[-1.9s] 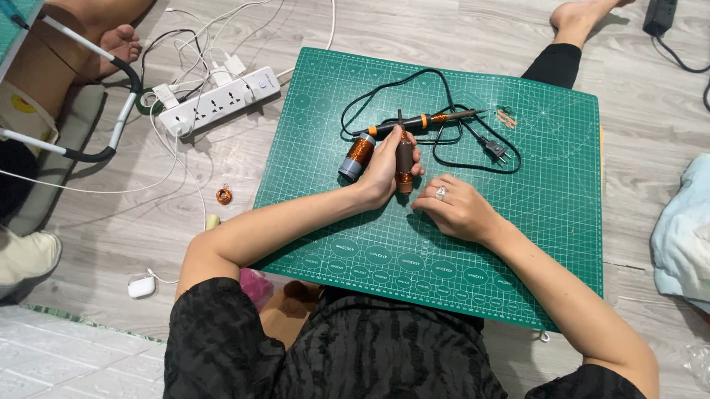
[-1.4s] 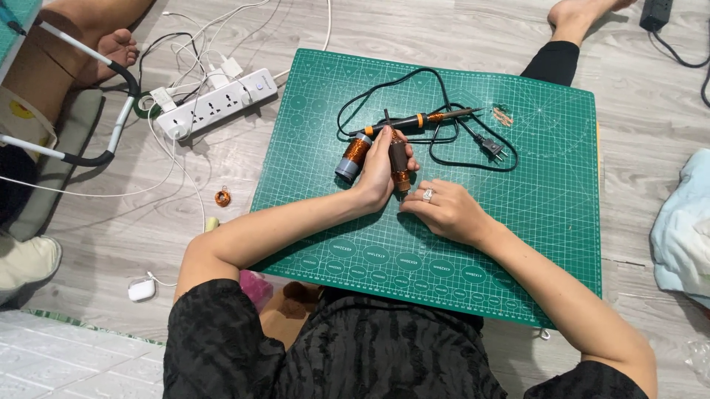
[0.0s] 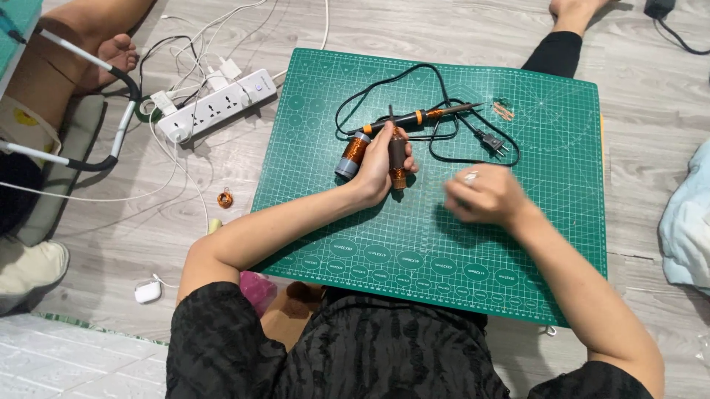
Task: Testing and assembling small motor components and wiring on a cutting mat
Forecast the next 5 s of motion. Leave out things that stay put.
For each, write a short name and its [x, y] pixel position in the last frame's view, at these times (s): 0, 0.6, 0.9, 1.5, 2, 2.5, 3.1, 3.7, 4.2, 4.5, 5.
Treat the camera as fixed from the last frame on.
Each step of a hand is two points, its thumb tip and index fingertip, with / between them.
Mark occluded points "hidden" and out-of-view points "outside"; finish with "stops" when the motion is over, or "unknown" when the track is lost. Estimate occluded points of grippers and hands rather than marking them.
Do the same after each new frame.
left hand: [385, 120]/[404, 137] [399, 124]/[417, 143] [397, 123]/[415, 141] [389, 121]/[408, 137] [393, 123]/[411, 140] [392, 121]/[412, 139] [384, 121]/[405, 137] [389, 121]/[408, 138] [389, 120]/[408, 137] [384, 121]/[405, 137] [383, 120]/[403, 135]
right hand: [448, 189]/[454, 190] [425, 183]/[424, 183] [428, 175]/[424, 175] [415, 201]/[410, 208] [492, 159]/[494, 164] [428, 178]/[423, 180] [408, 211]/[406, 216] [517, 152]/[515, 158] [426, 177]/[423, 175] [411, 192]/[413, 194] [414, 193]/[419, 196]

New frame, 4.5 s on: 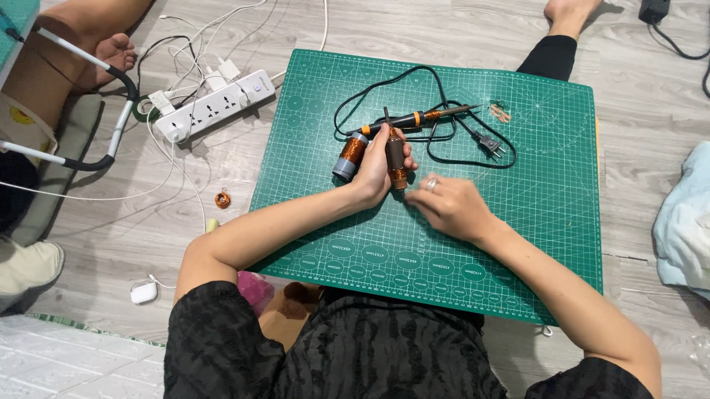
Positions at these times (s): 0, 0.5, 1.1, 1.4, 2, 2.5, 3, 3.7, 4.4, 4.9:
copper-wound motor armature: [395, 155] [393, 155] [396, 155] [396, 155] [396, 157] [396, 156] [398, 160] [408, 165] [416, 170] [416, 178]
left hand: [380, 123]/[401, 138] [379, 122]/[399, 136] [384, 123]/[403, 138] [384, 123]/[403, 138] [386, 124]/[404, 140] [386, 123]/[404, 140] [391, 127]/[408, 145] [412, 140]/[419, 161] [420, 149]/[426, 169] [426, 160]/[430, 172]
right hand: [407, 193]/[410, 194] [410, 194]/[416, 197] [469, 169]/[485, 182] [486, 149]/[500, 158] [429, 179]/[423, 180] [430, 198]/[426, 199] [552, 139]/[550, 148] [556, 139]/[560, 144] [446, 164]/[440, 162] [447, 166]/[434, 164]

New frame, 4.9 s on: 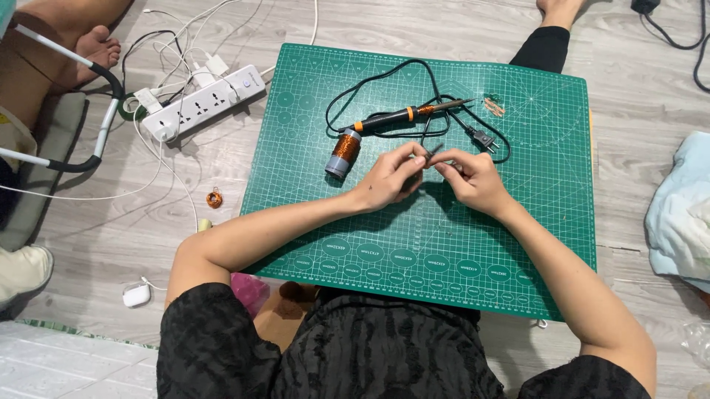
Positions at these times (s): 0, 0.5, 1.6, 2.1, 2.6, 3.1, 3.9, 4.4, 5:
copper-wound motor armature: [410, 175] [414, 184] [414, 186] [408, 174] [408, 179] [419, 195] [411, 179] [401, 165] [407, 172]
left hand: [420, 156]/[425, 168] [435, 187]/[428, 189] [434, 185]/[436, 179] [419, 156]/[418, 155] [422, 161]/[422, 161] [443, 197]/[441, 174] [432, 171]/[428, 168] [407, 146]/[405, 146] [419, 156]/[422, 153]
right hand: [442, 162]/[428, 161] [436, 174]/[446, 169] [442, 160]/[453, 159] [443, 167]/[434, 167] [444, 169]/[435, 170] [438, 166]/[451, 165] [456, 151]/[463, 155] [447, 159]/[437, 155] [451, 161]/[437, 163]

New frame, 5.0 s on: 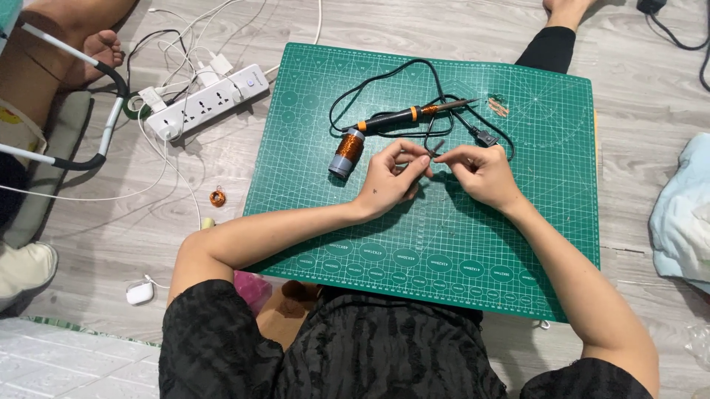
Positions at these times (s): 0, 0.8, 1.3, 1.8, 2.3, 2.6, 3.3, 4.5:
copper-wound motor armature: [409, 171] [424, 195] [419, 186] [410, 173] [419, 189] [424, 194] [421, 189] [424, 201]
left hand: [422, 155]/[425, 152] [446, 198]/[440, 177] [442, 181]/[441, 177] [417, 153]/[418, 151] [442, 186]/[445, 180] [445, 196]/[440, 168] [443, 186]/[445, 180] [447, 210]/[438, 195]
right hand: [454, 160]/[440, 162] [448, 158]/[452, 157] [457, 151]/[466, 154] [442, 164]/[436, 164] [443, 172]/[444, 169] [444, 168]/[450, 164] [461, 149]/[466, 153] [443, 173]/[450, 172]

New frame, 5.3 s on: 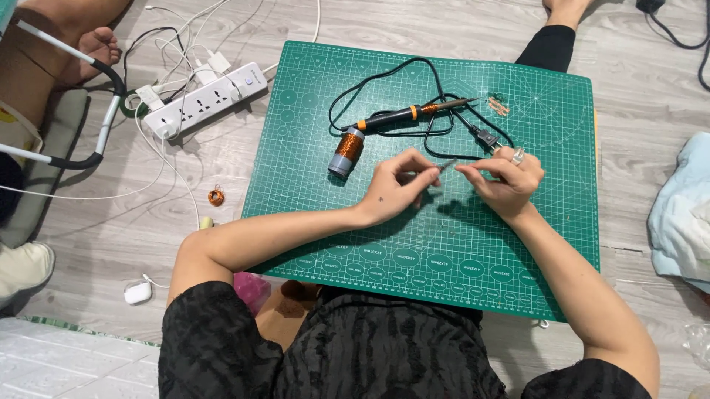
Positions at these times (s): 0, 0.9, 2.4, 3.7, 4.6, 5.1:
copper-wound motor armature: [413, 178] [425, 197] [416, 185] [421, 188] [407, 168] [420, 196]
left hand: [437, 169]/[438, 169] [447, 203]/[440, 178] [440, 178]/[441, 179] [444, 185]/[447, 179] [412, 146]/[416, 146] [443, 195]/[445, 193]
right hand: [461, 160]/[470, 163] [447, 165]/[452, 164] [458, 172]/[439, 174] [459, 158]/[468, 157] [453, 169]/[444, 170] [448, 170]/[443, 165]

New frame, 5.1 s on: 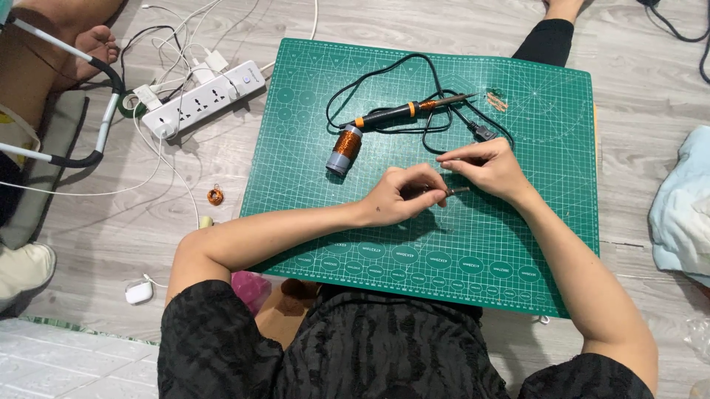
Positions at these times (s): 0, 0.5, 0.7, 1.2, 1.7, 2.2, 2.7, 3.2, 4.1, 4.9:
copper-wound motor armature: [418, 193] [426, 200] [427, 199] [419, 185] [408, 168] [403, 164] [418, 192] [425, 201] [411, 175] [416, 180]
left hand: [441, 192]/[443, 190] [449, 208]/[445, 189] [451, 207]/[450, 177] [444, 181]/[448, 177] [418, 147]/[420, 146] [404, 141]/[407, 140] [443, 191]/[446, 191] [447, 210]/[448, 179] [433, 166]/[434, 167] [439, 178]/[437, 169]
right hand: [446, 166]/[442, 161] [450, 161]/[455, 157] [453, 160]/[471, 167] [462, 150]/[485, 166] [453, 160]/[477, 184] [444, 157]/[452, 170] [440, 167]/[447, 176] [447, 163]/[462, 172] [461, 155]/[473, 173] [441, 166]/[459, 181]

